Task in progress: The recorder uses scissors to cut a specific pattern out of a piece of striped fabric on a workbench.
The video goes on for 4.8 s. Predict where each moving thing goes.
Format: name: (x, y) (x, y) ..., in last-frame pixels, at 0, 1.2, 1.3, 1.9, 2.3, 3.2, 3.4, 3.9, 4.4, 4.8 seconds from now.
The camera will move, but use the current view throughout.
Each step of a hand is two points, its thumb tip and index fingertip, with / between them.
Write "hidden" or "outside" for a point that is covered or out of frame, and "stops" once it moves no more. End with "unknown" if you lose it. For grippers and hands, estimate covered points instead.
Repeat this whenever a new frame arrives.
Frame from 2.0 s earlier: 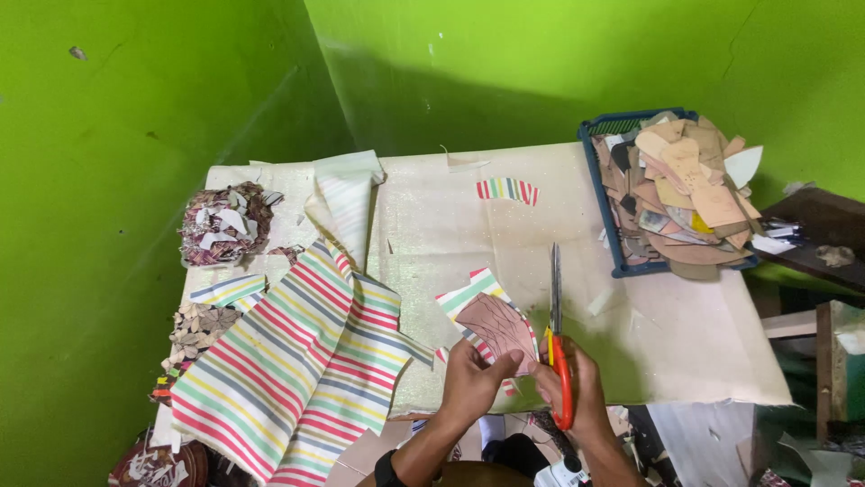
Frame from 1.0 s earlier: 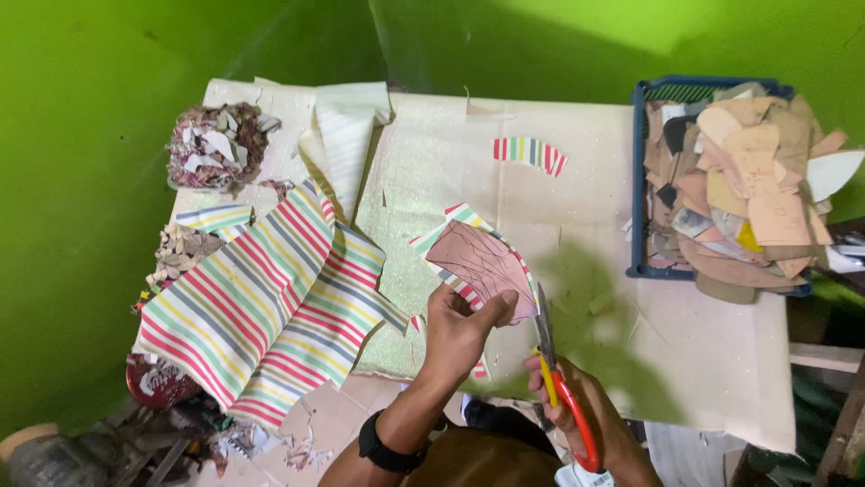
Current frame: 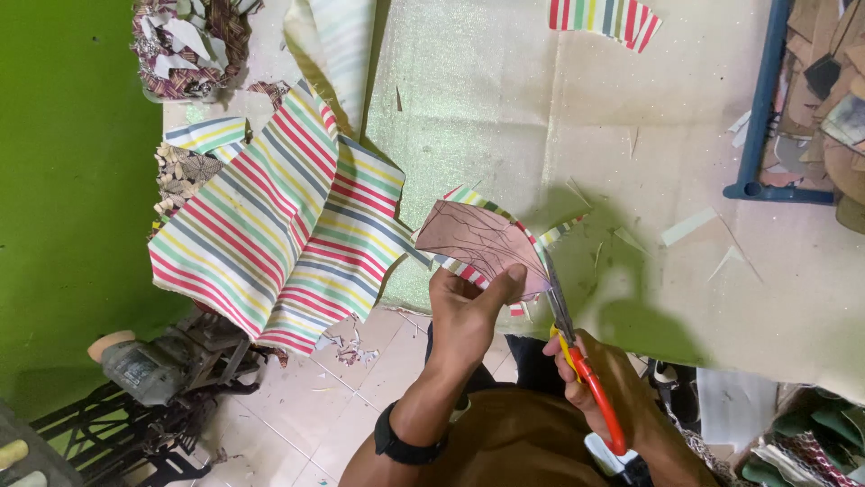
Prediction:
scissors with red and yellow handles: (569, 341) (559, 381) (559, 381) (586, 369) (594, 347) (611, 355) (602, 394) (571, 398) (569, 368) (566, 359)
pink pattern template with striped fabric piece: (481, 245) (460, 276) (460, 276) (444, 318) (448, 318) (454, 330) (431, 317) (451, 305) (457, 287) (458, 283)
left hand: (517, 269)/(511, 258) (497, 309)/(488, 293) (495, 309)/(482, 296) (477, 346)/(482, 328) (474, 368)/(481, 343) (497, 365)/(494, 347) (475, 343)/(479, 338) (498, 332)/(499, 313) (503, 311)/(504, 303) (503, 303)/(503, 289)
right hand: (559, 382)/(552, 354) (582, 460)/(532, 372) (580, 458)/(533, 373) (545, 393)/(551, 362) (539, 376)/(551, 348) (557, 389)/(562, 365) (608, 440)/(562, 383) (574, 462)/(544, 390) (583, 431)/(541, 369) (574, 419)/(550, 368)

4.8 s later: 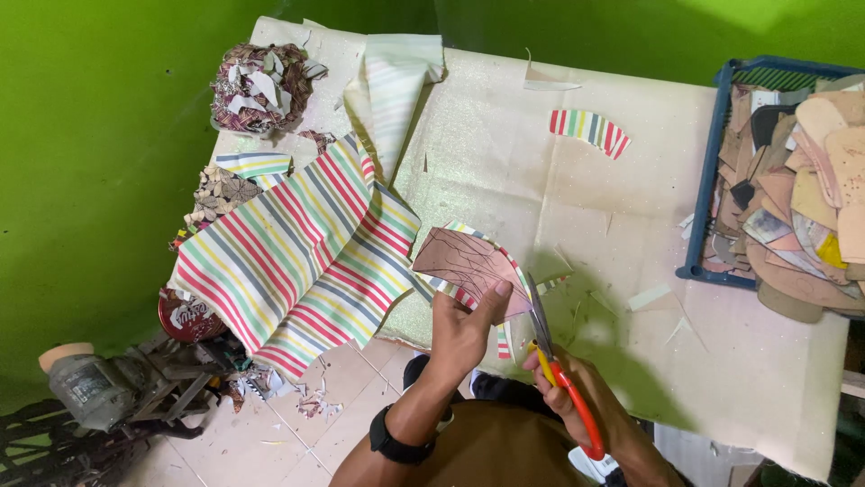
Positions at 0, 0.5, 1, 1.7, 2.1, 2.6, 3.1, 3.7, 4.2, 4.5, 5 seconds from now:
pink pattern template with striped fabric piece: (472, 268) (469, 268) (480, 275) (483, 278) (477, 280) (477, 281) (475, 284) (487, 294) stops
left hand: (505, 284)/(505, 278) (503, 285)/(502, 278) (512, 293)/(508, 287) (516, 304)/(514, 295) (508, 304)/(504, 286) (506, 303)/(505, 290) (504, 308)/(502, 294) (514, 324)/(512, 320) (511, 322)/(506, 305) stops
right hand: (552, 390)/(530, 369) (542, 382)/(541, 373) (540, 379)/(539, 373) (543, 376)/(538, 366) (536, 375)/(533, 368) (537, 380)/(533, 368) (532, 379)/(540, 371) (539, 383)/(542, 368) stops

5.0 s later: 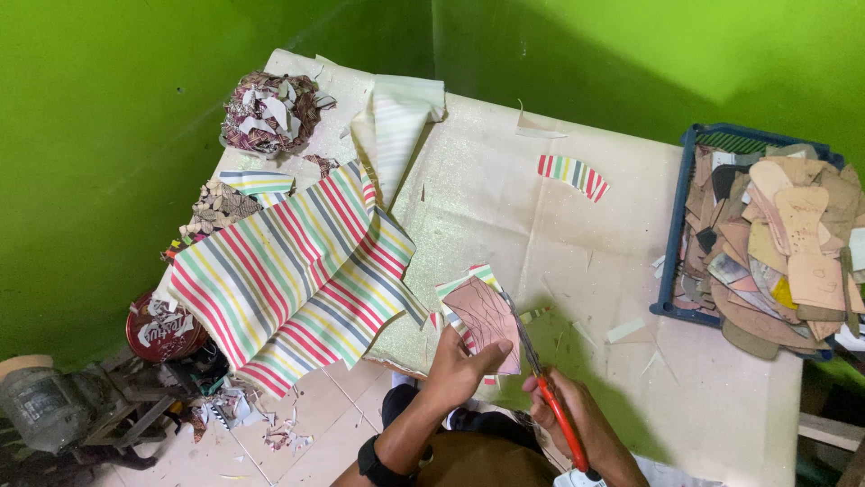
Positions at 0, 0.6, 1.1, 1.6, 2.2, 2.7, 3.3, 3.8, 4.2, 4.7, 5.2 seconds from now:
scissors with red and yellow handles: (538, 373) (542, 380) (543, 384) (587, 375) (571, 352) (566, 360) (560, 408) (547, 407) (544, 399) stops
pink pattern template with striped fabric piece: (482, 317) (485, 323) (489, 332) (491, 334) (494, 347) (489, 353) (471, 338) (489, 358) (496, 360) (497, 359) (505, 364)
left hand: (507, 343)/(501, 329) (508, 350)/(500, 332) (513, 363)/(510, 344) (516, 366)/(510, 341) (518, 381)/(516, 351) (496, 351)/(501, 341) (472, 335)/(476, 326) (491, 351)/(495, 340) (499, 353)/(503, 340) (502, 350)/(506, 339) (509, 354)/(515, 348)
right hand: (529, 406)/(534, 388) (528, 413)/(538, 402) (537, 425)/(536, 399) (554, 399)/(560, 381) (533, 373)/(542, 371) (527, 383)/(540, 378) (568, 417)/(554, 434) (549, 430)/(538, 426) (547, 427)/(529, 414) (552, 441)/(532, 422) (547, 432)/(543, 418)

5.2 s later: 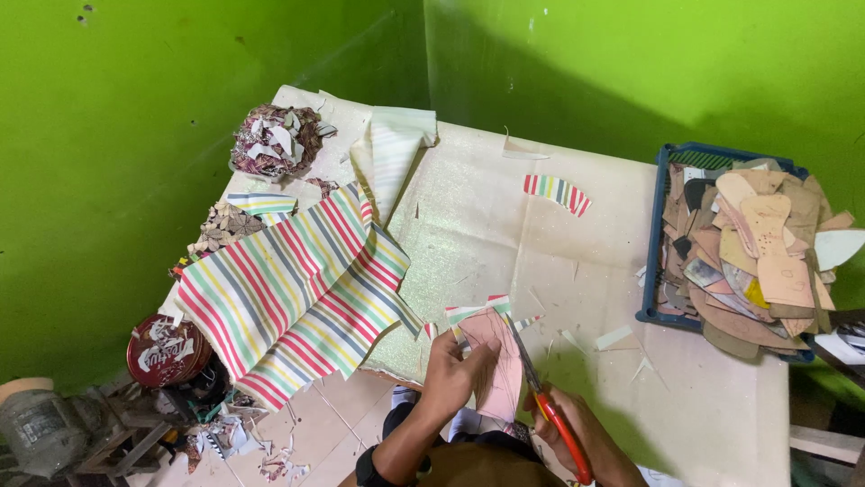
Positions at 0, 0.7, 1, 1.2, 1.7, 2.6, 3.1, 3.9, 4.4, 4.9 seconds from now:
scissors with red and yellow handles: (535, 388) (532, 377) (528, 375) (526, 373) (513, 367) (454, 345) (436, 351) (418, 348) stops
pink pattern template with striped fabric piece: (491, 354) (486, 351) (484, 350) (481, 351) (467, 351) (401, 325) (380, 329) (361, 333) (347, 332) (344, 331)
left hand: (494, 345)/(500, 340) (488, 340)/(495, 332) (486, 339)/(493, 331) (484, 341)/(492, 332) (472, 340)/(479, 334) (407, 312)/(416, 296) (386, 317)/(396, 302) (370, 320)/(381, 304) (354, 322)/(369, 308) (353, 321)/(365, 308)
right hand: (533, 421)/(531, 413) (529, 393)/(527, 403) (529, 392)/(522, 391) (519, 400)/(520, 396) (508, 392)/(506, 377) (441, 372)/(453, 361) (414, 381)/(436, 364) (394, 375)/(417, 371) (398, 371)/(417, 371) (401, 364)/(417, 366)

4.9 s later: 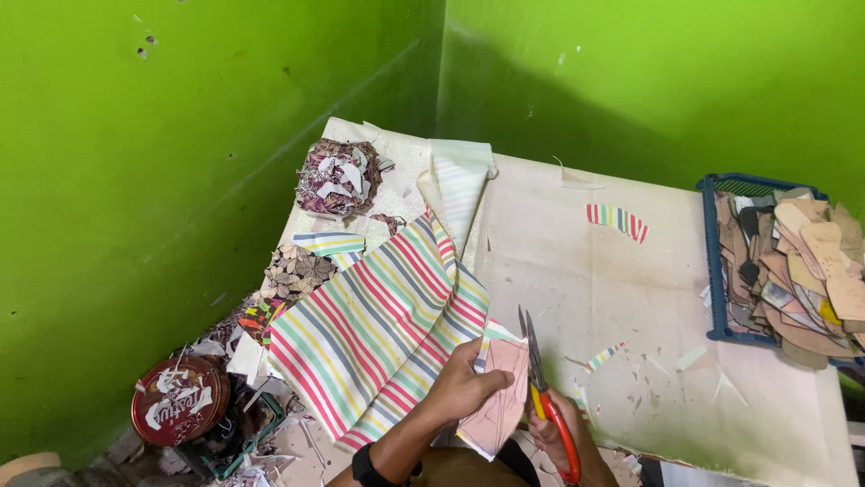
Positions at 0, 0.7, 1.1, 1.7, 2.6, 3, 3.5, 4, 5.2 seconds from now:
scissors with red and yellow handles: (539, 387) (595, 356) (586, 356) (613, 343) (602, 320) (645, 371) (692, 390) (708, 387) (653, 376)
pink pattern template with striped fabric piece: (497, 387) (517, 396) (520, 401) (531, 366) (524, 312) (571, 302) (656, 309) (656, 317) (589, 312)
left hand: (509, 376)/(513, 359) (536, 394)/(546, 370) (542, 400)/(552, 375) (487, 313)/(528, 352) (553, 323)/(547, 311) (602, 312)/(590, 298) (691, 316)/(679, 306) (689, 322)/(677, 317) (623, 314)/(610, 306)
right hand: (532, 412)/(530, 410) (567, 377)/(568, 364) (558, 383)/(567, 366) (576, 361)/(587, 354) (564, 330)/(578, 329) (648, 394)/(616, 375) (709, 422)/(655, 384) (739, 413)/(664, 385) (678, 399)/(617, 388)

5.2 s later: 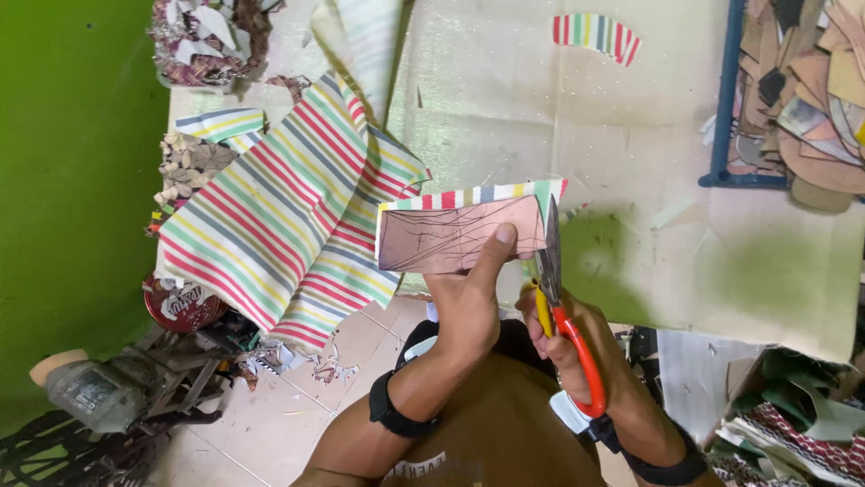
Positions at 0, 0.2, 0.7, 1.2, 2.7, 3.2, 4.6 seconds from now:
scissors with red and yellow handles: (553, 300) (516, 307) (481, 325) (479, 320) (501, 302) (502, 296) (542, 288)
pink pattern template with striped fabric piece: (464, 230) (421, 237) (382, 261) (376, 260) (405, 265) (407, 267) (459, 286)
left hand: (506, 230)/(499, 215) (463, 240)/(463, 228) (417, 262)/(419, 250) (410, 261)/(406, 246) (442, 273)/(438, 260) (446, 278)/(449, 275) (463, 335)/(471, 312)
right hand: (555, 344)/(522, 305) (505, 354)/(496, 321) (479, 391)/(463, 324) (466, 377)/(466, 335) (483, 341)/(487, 320) (486, 336)/(491, 317) (497, 314)/(508, 296)

